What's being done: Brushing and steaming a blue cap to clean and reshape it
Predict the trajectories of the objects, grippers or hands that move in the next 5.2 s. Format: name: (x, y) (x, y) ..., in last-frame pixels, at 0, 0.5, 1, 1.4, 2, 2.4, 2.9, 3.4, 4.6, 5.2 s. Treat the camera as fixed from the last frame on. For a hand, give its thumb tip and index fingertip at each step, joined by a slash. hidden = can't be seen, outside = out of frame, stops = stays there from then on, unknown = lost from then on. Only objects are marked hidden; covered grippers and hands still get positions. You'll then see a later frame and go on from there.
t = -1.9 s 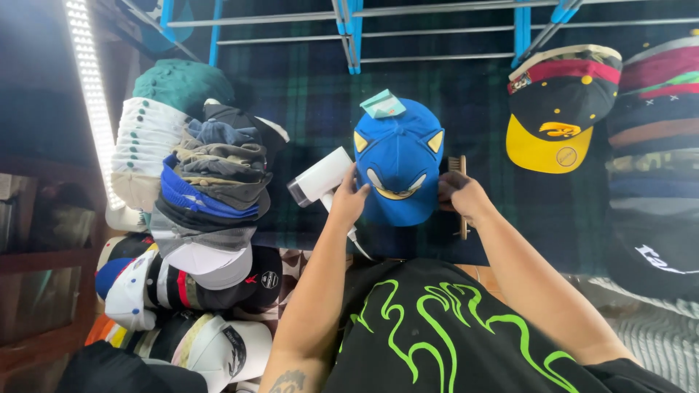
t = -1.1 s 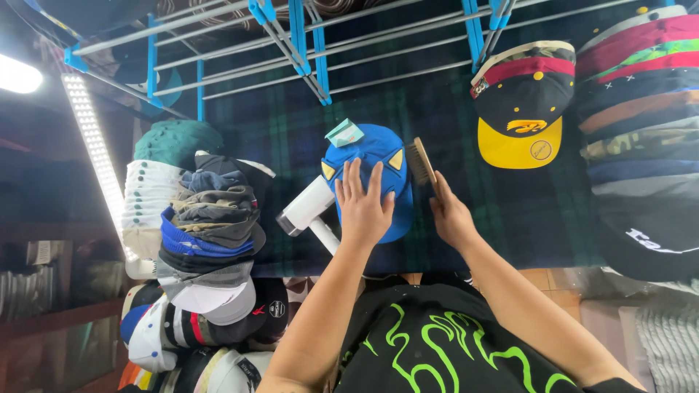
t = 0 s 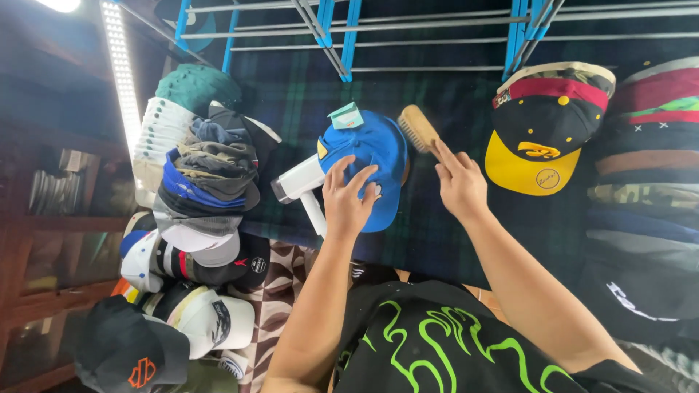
wooden cleaning brush: (424, 135) (409, 130) (420, 136) (413, 138) (399, 165) (403, 123) (380, 128) (367, 148) (383, 97) (348, 91)
blue Sonic cap with tag: (365, 169) (363, 168) (365, 168) (366, 168) (361, 171) (351, 173) (330, 178) (328, 167) (355, 161) (354, 159)
left hand: (369, 182)/(374, 168) (371, 182)/(374, 167) (368, 182)/(376, 167) (372, 186)/(378, 167) (372, 192)/(375, 167) (366, 204)/(370, 173) (354, 212)/(362, 180) (348, 210)/(359, 197) (356, 179)/(366, 154) (359, 181)/(356, 158)
right hand: (439, 166)/(438, 141) (431, 155)/(425, 134) (433, 166)/(435, 145) (423, 174)/(427, 148) (417, 194)/(418, 166) (430, 147)/(421, 128) (406, 153)/(392, 134) (394, 165)/(382, 145) (412, 107)/(403, 95) (381, 86)/(366, 79)

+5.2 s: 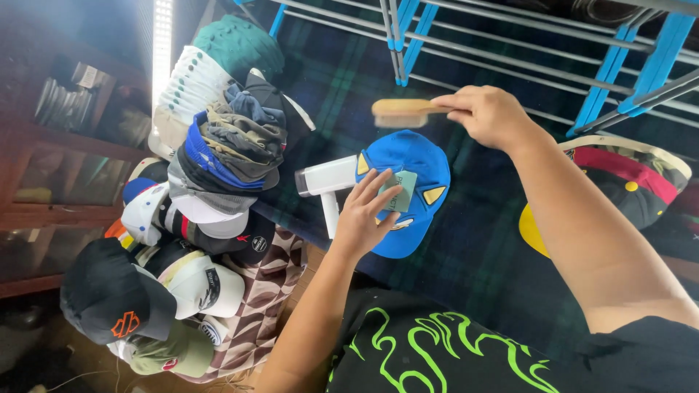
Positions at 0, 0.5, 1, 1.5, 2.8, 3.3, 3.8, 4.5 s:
wooden cleaning brush: (411, 109) (455, 129) (427, 146) (390, 143) (369, 126) (337, 150) (318, 165) (323, 191)
blue Sonic cap with tag: (402, 193) (404, 192) (400, 196) (395, 198) (387, 186) (383, 191) (398, 191) (398, 191)
left hand: (396, 211)/(402, 188) (403, 213)/(402, 187) (405, 212)/(401, 186) (390, 215)/(388, 186) (354, 236)/(361, 208) (345, 239)/(359, 219) (335, 211)/(350, 205) (322, 202)/(354, 215)
right hand: (448, 115)/(434, 103) (484, 147)/(479, 131) (466, 162)/(454, 148) (420, 145)/(413, 133) (401, 122)/(383, 108) (343, 130)/(347, 140) (339, 160)/(338, 160) (335, 204)/(335, 201)

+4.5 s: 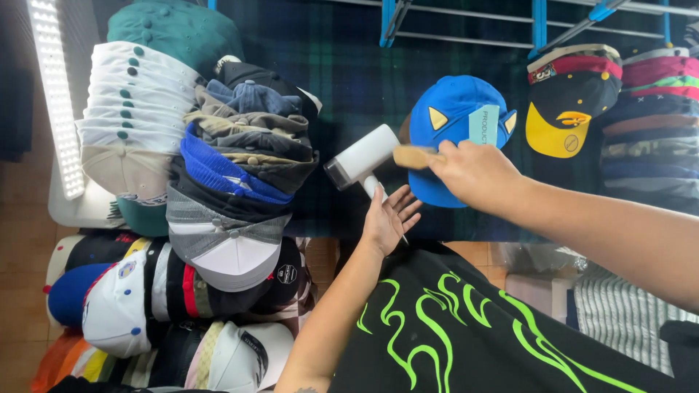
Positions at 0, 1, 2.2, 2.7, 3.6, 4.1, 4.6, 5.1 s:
wooden cleaning brush: (421, 158) (434, 199) (471, 209) (475, 206) (485, 203) (525, 161) (495, 167) (511, 165)
left hand: (376, 185)/(407, 186) (372, 189)/(409, 187) (376, 187)/(414, 186) (389, 188)/(422, 188) (411, 217)/(436, 204) (423, 219)/(446, 207) (402, 192)/(428, 196) (388, 182)/(413, 189)
right hand: (446, 164)/(442, 162) (471, 209)/(459, 199) (505, 219)/(496, 206) (511, 218)/(502, 206) (513, 214)/(508, 203) (533, 191)/(534, 172) (493, 204)/(500, 183) (502, 191)/(505, 180)

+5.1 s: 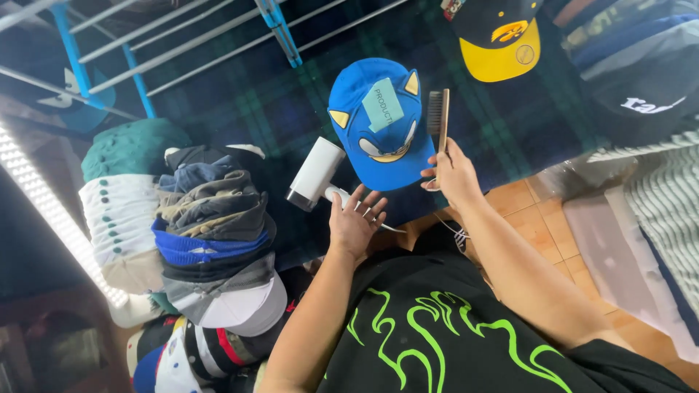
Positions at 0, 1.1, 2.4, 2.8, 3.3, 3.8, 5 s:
wooden cleaning brush: (440, 122) (434, 132) (385, 164) (389, 160) (397, 168) (410, 151) (428, 137)
left hand: (332, 193)/(364, 185) (324, 185)/(353, 182) (332, 119)/(344, 107) (330, 118)/(344, 108) (326, 116)/(342, 107) (327, 119)/(343, 107) (340, 112)/(343, 103)
right hand: (442, 151)/(445, 137) (433, 172)/(447, 144) (423, 174)/(407, 161) (433, 165)/(412, 151) (438, 162)/(420, 155) (456, 143)/(434, 136) (459, 106)/(441, 114)

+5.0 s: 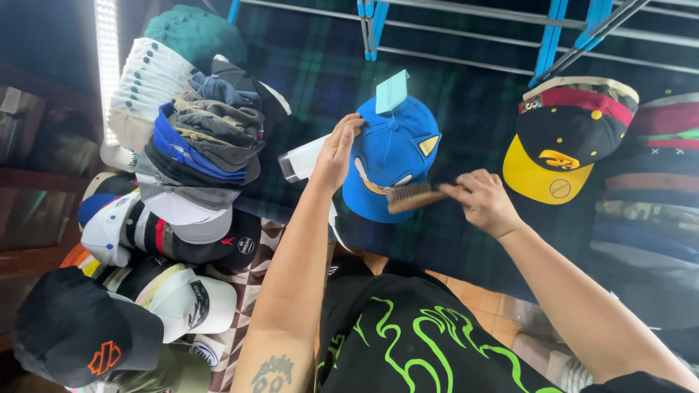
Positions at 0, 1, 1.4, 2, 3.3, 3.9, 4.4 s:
wooden cleaning brush: (419, 198) (433, 126) (433, 120) (439, 143) (471, 133) (430, 113) (415, 85)
left hand: (350, 127)/(364, 122) (350, 127)/(367, 123) (352, 126)/(367, 123) (392, 101)/(373, 88) (379, 133)/(389, 123) (364, 193)/(380, 165) (377, 176)/(381, 152)
right hand: (462, 192)/(443, 187) (469, 145)/(461, 123) (465, 141)/(458, 120) (474, 163)/(469, 142) (490, 178)/(498, 154) (456, 140)/(455, 120) (454, 94)/(452, 81)

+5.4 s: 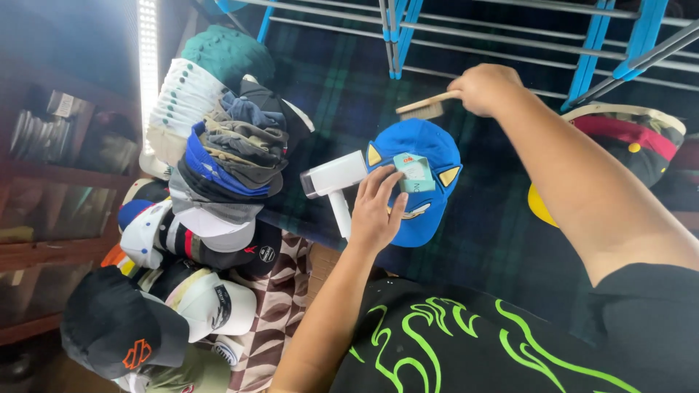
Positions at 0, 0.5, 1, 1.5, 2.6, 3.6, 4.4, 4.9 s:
wooden cleaning brush: (427, 105) (481, 154) (477, 155) (480, 187) (391, 246) (370, 237) (497, 229) (483, 160)
left hand: (405, 194)/(401, 173) (402, 188)/(402, 176) (401, 191)/(401, 177) (394, 195)/(397, 180) (340, 208)/(368, 213) (323, 207)/(364, 216) (352, 212)/(371, 217) (399, 230)/(393, 228)
right hand: (460, 91)/(451, 94) (507, 187)/(504, 174) (491, 191)/(494, 173) (481, 223)/(490, 205) (403, 280)/(397, 259) (387, 266)/(386, 265) (499, 268)/(503, 248) (499, 199)/(497, 178)

